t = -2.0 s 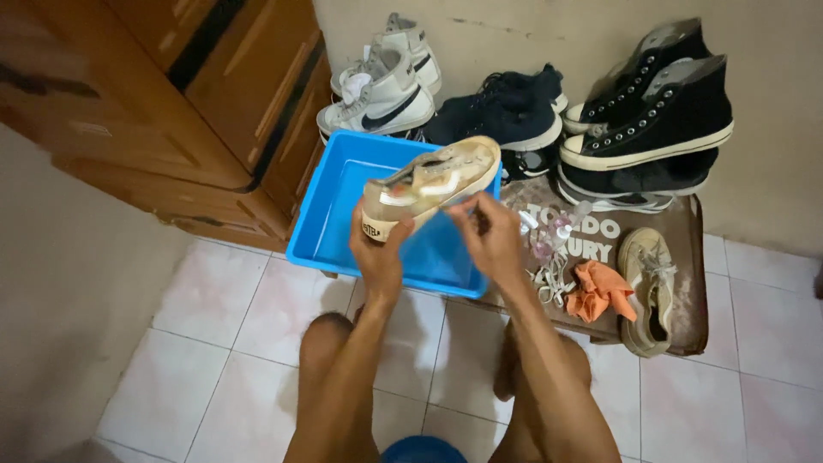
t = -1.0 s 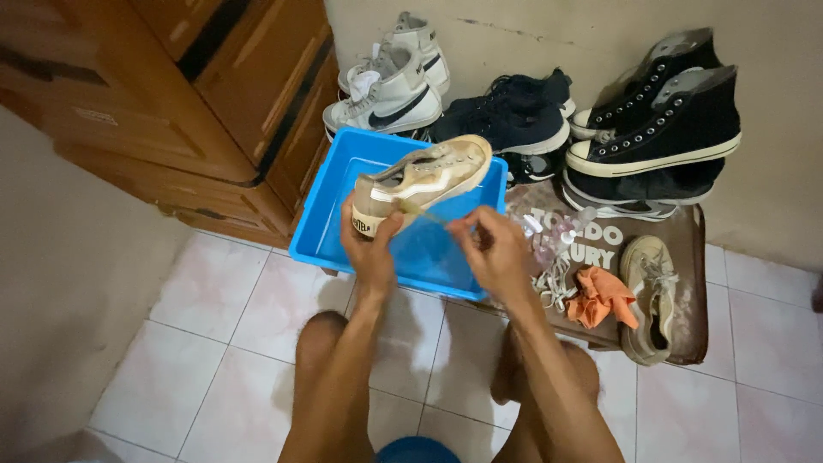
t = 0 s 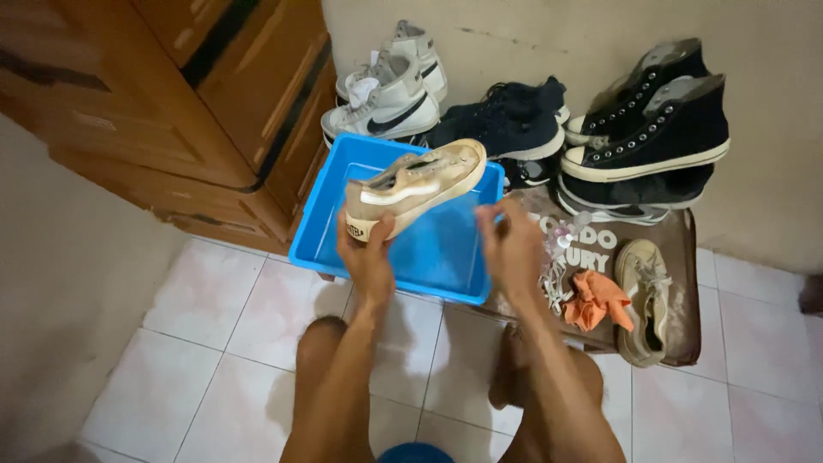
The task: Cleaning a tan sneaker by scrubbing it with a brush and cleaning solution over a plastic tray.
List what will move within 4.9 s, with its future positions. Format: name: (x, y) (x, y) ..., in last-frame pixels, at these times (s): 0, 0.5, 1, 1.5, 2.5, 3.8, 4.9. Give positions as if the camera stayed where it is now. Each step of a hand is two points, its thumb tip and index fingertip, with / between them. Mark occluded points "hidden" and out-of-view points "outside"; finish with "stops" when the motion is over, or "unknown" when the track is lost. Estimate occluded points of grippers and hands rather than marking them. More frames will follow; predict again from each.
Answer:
tan sneaker with white stripe, unlaced: (414, 185) (415, 184) (415, 186) (399, 181) (348, 174) (389, 201) (395, 193)
yellowish toothbrush: (473, 206) (440, 227) (486, 204) (446, 221) (468, 184) (443, 213) (442, 216)
left hand: (394, 213)/(358, 190) (396, 214)/(357, 192) (402, 218)/(358, 189) (390, 211)/(349, 193) (271, 204)/(262, 187) (398, 227)/(373, 199) (405, 209)/(387, 200)
right hand: (471, 211)/(482, 221) (446, 231)/(455, 242) (491, 209)/(509, 214) (456, 223)/(461, 231) (483, 192)/(464, 200) (460, 222)/(453, 220) (452, 225)/(450, 226)

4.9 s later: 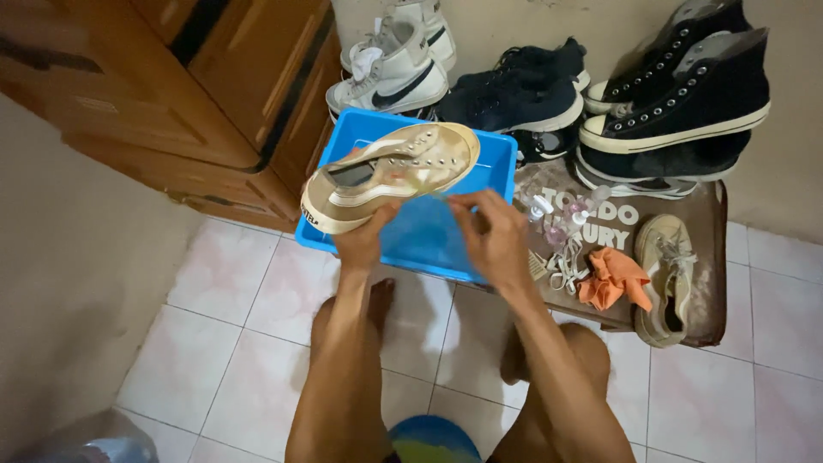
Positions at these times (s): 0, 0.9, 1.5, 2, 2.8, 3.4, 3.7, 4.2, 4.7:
yellowish toothbrush: (441, 195) (444, 190) (440, 186) (421, 197) (469, 182) (482, 170) (478, 181) (481, 175) (462, 199)
left hand: (400, 189)/(381, 180) (402, 197)/(374, 167) (406, 202)/(380, 176) (413, 197)/(380, 178) (384, 194)/(357, 179) (374, 197)/(331, 171) (379, 204)/(336, 175) (387, 207)/(353, 181) (380, 193)/(355, 192)
right hand: (451, 205)/(449, 206) (457, 199)/(454, 206) (455, 192)/(457, 197) (433, 202)/(436, 205) (476, 189)/(477, 196) (495, 180)/(495, 185) (485, 190)/(488, 193) (486, 185)/(489, 193) (470, 205)/(472, 211)

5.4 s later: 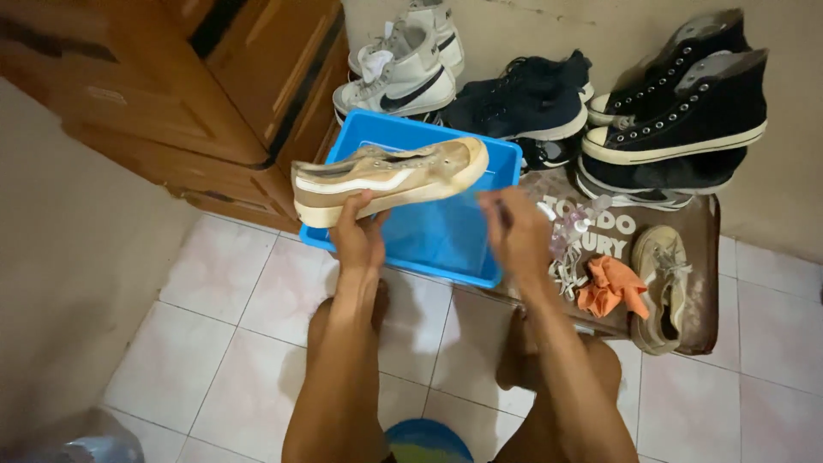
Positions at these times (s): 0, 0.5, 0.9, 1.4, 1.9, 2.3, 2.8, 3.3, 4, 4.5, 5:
tan sneaker with white stripe, unlaced: (388, 179) (380, 178) (377, 178) (333, 180) (322, 179) (372, 178) (383, 177) stops
yellowish toothbrush: (473, 190) (477, 185) (449, 200) (460, 219) (444, 203) (454, 185) (450, 197) (444, 200) (442, 203) (431, 204) (414, 218)
left hand: (372, 188)/(345, 177) (381, 202)/(352, 186) (381, 199)/(350, 181) (352, 189)/(302, 174) (334, 184)/(287, 175) (374, 201)/(359, 193) (388, 199)/(357, 184) (387, 199)/(364, 189) (390, 215)/(366, 199) (373, 202)/(350, 175) (330, 199)/(339, 171)
right hand: (474, 202)/(482, 207) (483, 197)/(483, 204) (454, 208)/(453, 215) (476, 225)/(467, 227) (459, 212)/(453, 209) (465, 198)/(460, 201) (456, 204)/(453, 213) (451, 210)/(448, 216) (450, 210)/(448, 215) (442, 216)/(440, 223) (421, 227)/(418, 236)

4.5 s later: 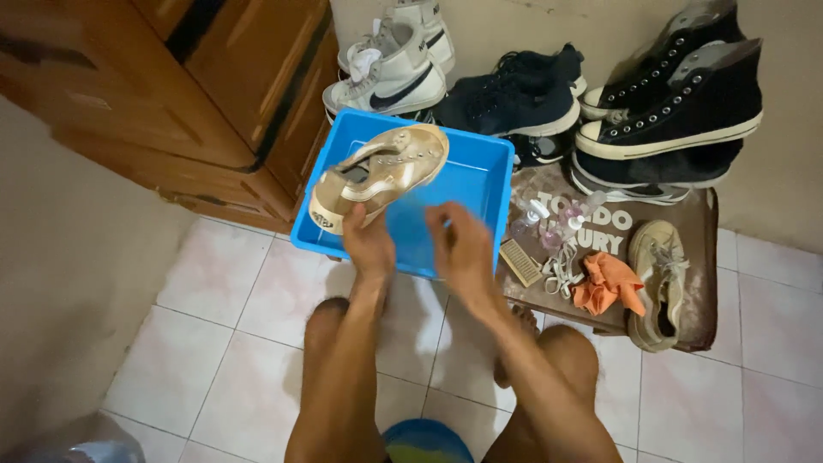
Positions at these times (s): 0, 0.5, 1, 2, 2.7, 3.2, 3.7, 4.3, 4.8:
tan sneaker with white stripe, unlaced: (379, 175) (375, 175) (368, 176) (381, 175) (366, 179) (370, 178) (362, 180) (395, 157) (342, 141)
yellowish toothbrush: (419, 203) (403, 217) (432, 186) (448, 199) (475, 186) (463, 200) (497, 175) (479, 195) (441, 234)
left hand: (363, 202)/(339, 174) (317, 200)/(327, 171) (298, 197)/(309, 167) (350, 189)/(325, 172) (328, 191)/(314, 174) (336, 195)/(316, 178) (315, 180)/(311, 165) (418, 195)/(368, 165) (371, 180)/(326, 158)
right hand: (430, 214)/(429, 222) (410, 226)/(407, 235) (447, 197)/(441, 205) (456, 206)/(452, 210) (480, 198)/(480, 204) (466, 209)/(468, 216) (489, 194)/(497, 191) (445, 223)/(458, 213) (457, 232)/(451, 236)

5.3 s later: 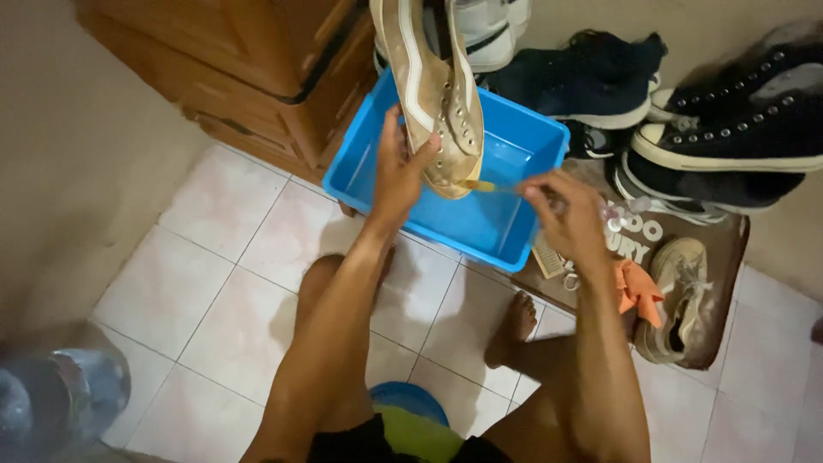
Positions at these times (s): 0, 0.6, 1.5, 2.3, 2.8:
tan sneaker with white stripe, unlaced: (431, 87) (452, 97) (478, 80) (473, 60) (464, 64)
yellowish toothbrush: (507, 189) (520, 170) (540, 161) (518, 168) (537, 162)
left hand: (442, 131)/(404, 94) (460, 132)/(427, 93) (477, 118)/(452, 76) (468, 106)/(444, 67) (470, 102)/(433, 71)
right hand: (520, 190)/(516, 188) (533, 167)/(535, 170) (557, 160)/(556, 164) (527, 164)/(531, 170) (554, 159)/(556, 163)

